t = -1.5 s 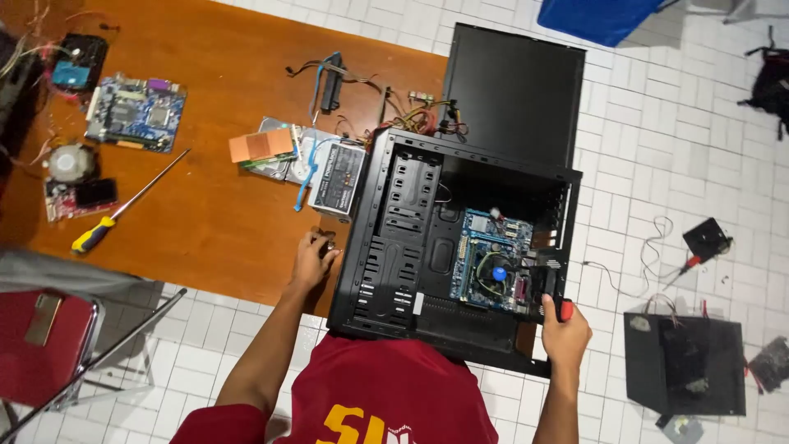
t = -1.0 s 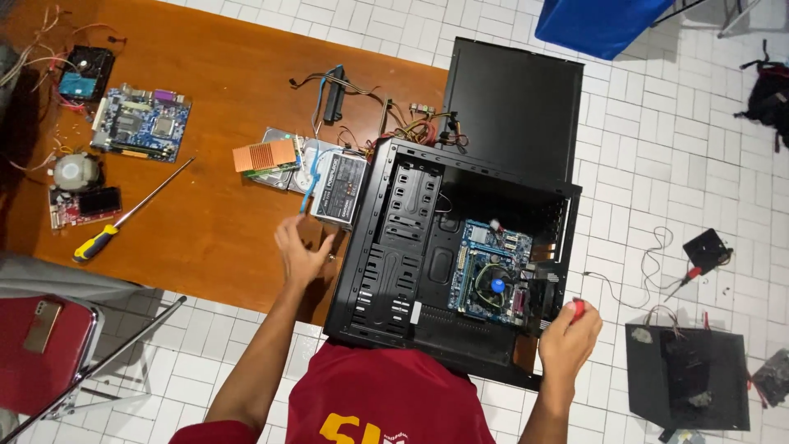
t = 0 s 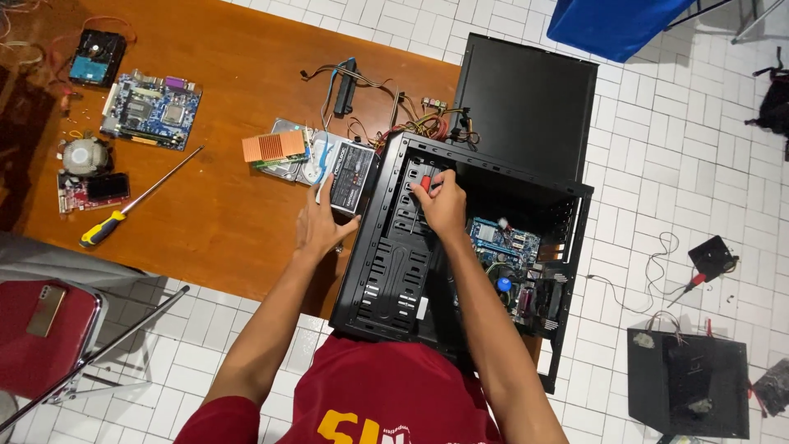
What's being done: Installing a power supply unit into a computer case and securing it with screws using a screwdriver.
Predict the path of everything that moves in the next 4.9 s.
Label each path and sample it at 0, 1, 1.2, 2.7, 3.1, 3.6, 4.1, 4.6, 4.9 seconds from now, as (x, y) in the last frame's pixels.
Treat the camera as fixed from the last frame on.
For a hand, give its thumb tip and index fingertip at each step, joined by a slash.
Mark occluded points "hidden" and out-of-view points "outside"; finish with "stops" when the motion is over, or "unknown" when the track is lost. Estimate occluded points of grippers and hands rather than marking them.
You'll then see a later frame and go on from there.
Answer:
grey power supply unit with cables: (350, 178) (280, 153) (255, 143) (405, 217) (498, 246) (516, 236) (533, 206) (550, 231) (547, 247)
blue SATA cable: (323, 166) (329, 114) (323, 104) (302, 224) stops
left hand: (356, 216)/(330, 173) (276, 189)/(222, 158) (228, 184)/(179, 153) (360, 241)/(357, 216) (407, 214)/(423, 192) (382, 164)/(391, 174) (342, 205)/(356, 206) (268, 130)/(280, 123) (241, 91)/(252, 87)
right hand: (412, 188)/(437, 184) (430, 184)/(435, 185) (430, 182)/(434, 184) (433, 192)/(447, 156) (488, 270)/(518, 215) (498, 249)/(526, 208) (502, 224)/(524, 197) (526, 245)/(553, 212) (530, 273)/(555, 236)

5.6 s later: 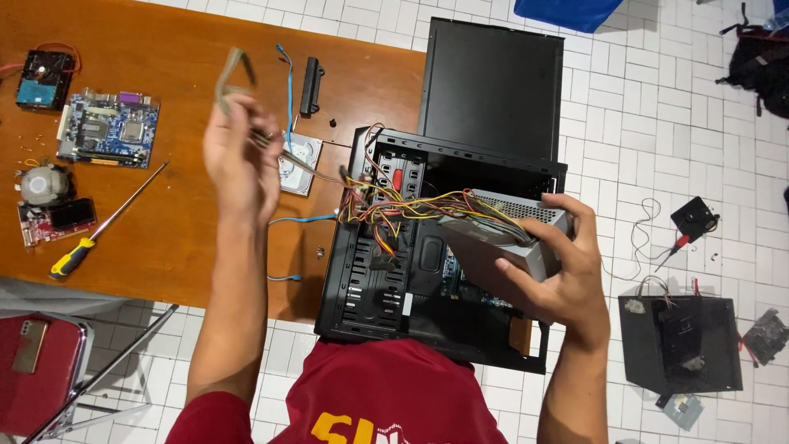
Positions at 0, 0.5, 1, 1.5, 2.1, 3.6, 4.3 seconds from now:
grey power supply unit with cables: (505, 244) (448, 286) (388, 298) (382, 300) stops
left hand: (232, 102)/(245, 100) (310, 179)/(316, 174) (299, 188)/(309, 194) (289, 186)/(301, 196) (270, 166)/(282, 176) (269, 152)/(278, 151) (268, 145)/(217, 133)
right hand: (494, 261)/(513, 224) (452, 268)/(478, 242) (424, 276)/(426, 263) (447, 236)/(442, 236) (361, 181)/(350, 161) (380, 170)/(393, 163) (373, 171)/(394, 164)

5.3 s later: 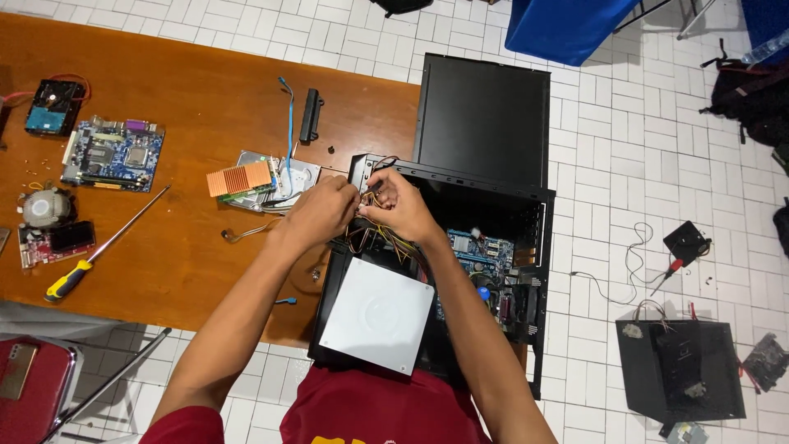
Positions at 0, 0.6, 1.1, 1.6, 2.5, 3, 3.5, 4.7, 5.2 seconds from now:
small green circuit board with ribbon cable: hidden (361, 193) (347, 184) (310, 165) (92, 163) hidden hidden hidden hidden
left hand: (356, 204)/(348, 202) (348, 191)/(352, 190) (327, 180)/(329, 180) (296, 160)/(285, 140) (113, 169)/(74, 128) unknown
right hand: (363, 213)/(369, 184) (371, 195)/(373, 172) (364, 200)/(364, 176) (363, 195)/(366, 183) (384, 184)/(382, 177) (392, 188)/(389, 182) (383, 193)/(382, 185) (367, 219)/(369, 208) (365, 209)/(366, 205)

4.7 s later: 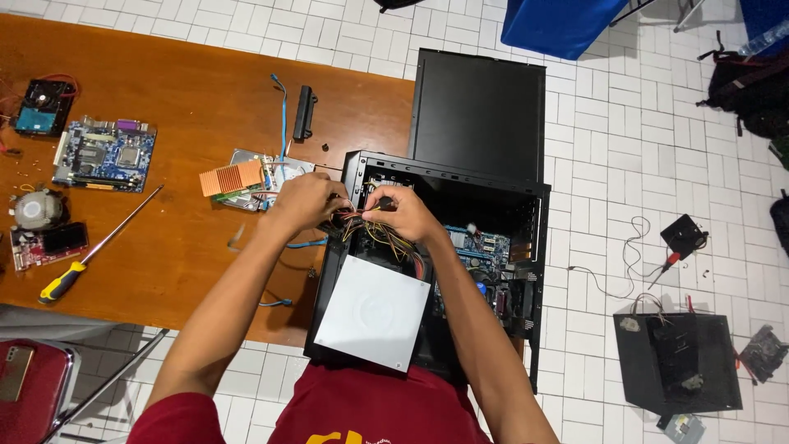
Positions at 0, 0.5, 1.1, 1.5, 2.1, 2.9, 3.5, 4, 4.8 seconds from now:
grey power supply unit with cables: (372, 313) (372, 313) (372, 313) (372, 313) (363, 308) (444, 306) (475, 265) (481, 258) (429, 263)
small green circuit board with ribbon cable: hidden hidden (232, 188) (114, 238) (165, 292) (186, 284) stops
left hand: (344, 203)/(343, 202) (349, 192)/(353, 190) (248, 171)/(209, 154) (115, 221)/(70, 217) (205, 268)/(179, 229) (419, 275)/(424, 253) (424, 241)/(433, 254) (382, 242)/(396, 250) (352, 250)/(370, 236)
right hand: (364, 217)/(366, 206) (362, 207)/(363, 203) (369, 197)/(378, 174) (418, 210)/(414, 202) (390, 305)/(403, 275) (435, 328)/(463, 258) (453, 301)/(496, 260) (465, 316)/(515, 286) (466, 326)/(502, 326)

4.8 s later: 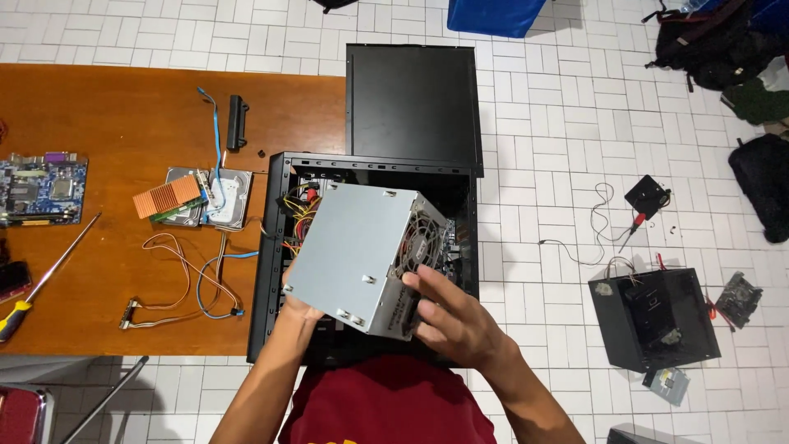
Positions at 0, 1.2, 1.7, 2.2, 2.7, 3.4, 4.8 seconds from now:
grey power supply unit with cables: (367, 259) (394, 274) (391, 273) (418, 292) (429, 296) (411, 300) (425, 315)
left hand: (306, 255)/(325, 239) (365, 247)/(343, 214) (359, 242)/(355, 241) (395, 324)/(408, 258) (367, 290)/(374, 263) (260, 228)/(256, 229) (409, 349)/(421, 294)
right hand: (402, 317)/(417, 314) (463, 250)/(441, 247) (417, 323)/(422, 284) (438, 332)/(450, 272) (459, 336)/(473, 273) (466, 346)/(468, 264) (453, 350)/(449, 292)

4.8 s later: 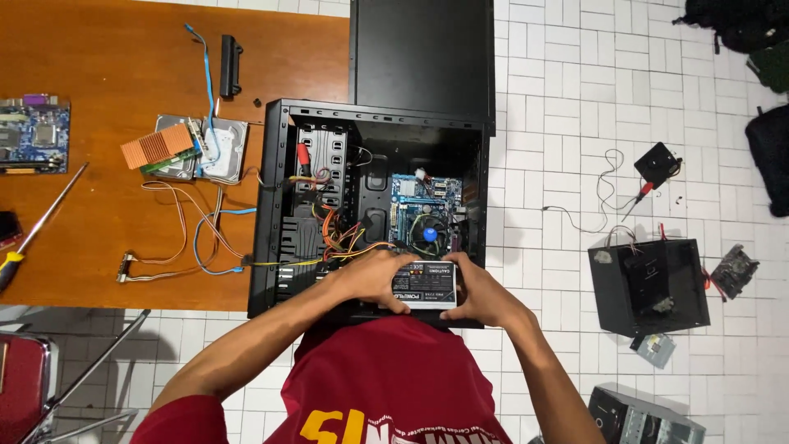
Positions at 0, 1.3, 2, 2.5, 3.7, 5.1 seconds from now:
grey power supply unit with cables: (422, 285) (421, 301) (427, 305) (434, 301) (438, 302) (445, 303)
left hand: (403, 319)/(418, 262) (414, 313)/(410, 281) (416, 308)/(414, 290) (423, 302)/(423, 284) (436, 300)/(424, 301) (438, 303)/(435, 274)
right hand: (448, 321)/(447, 262) (484, 284)/(477, 281) (469, 295)/(458, 294) (499, 295)/(465, 296) (466, 302)/(462, 294) (482, 295)/(472, 297)

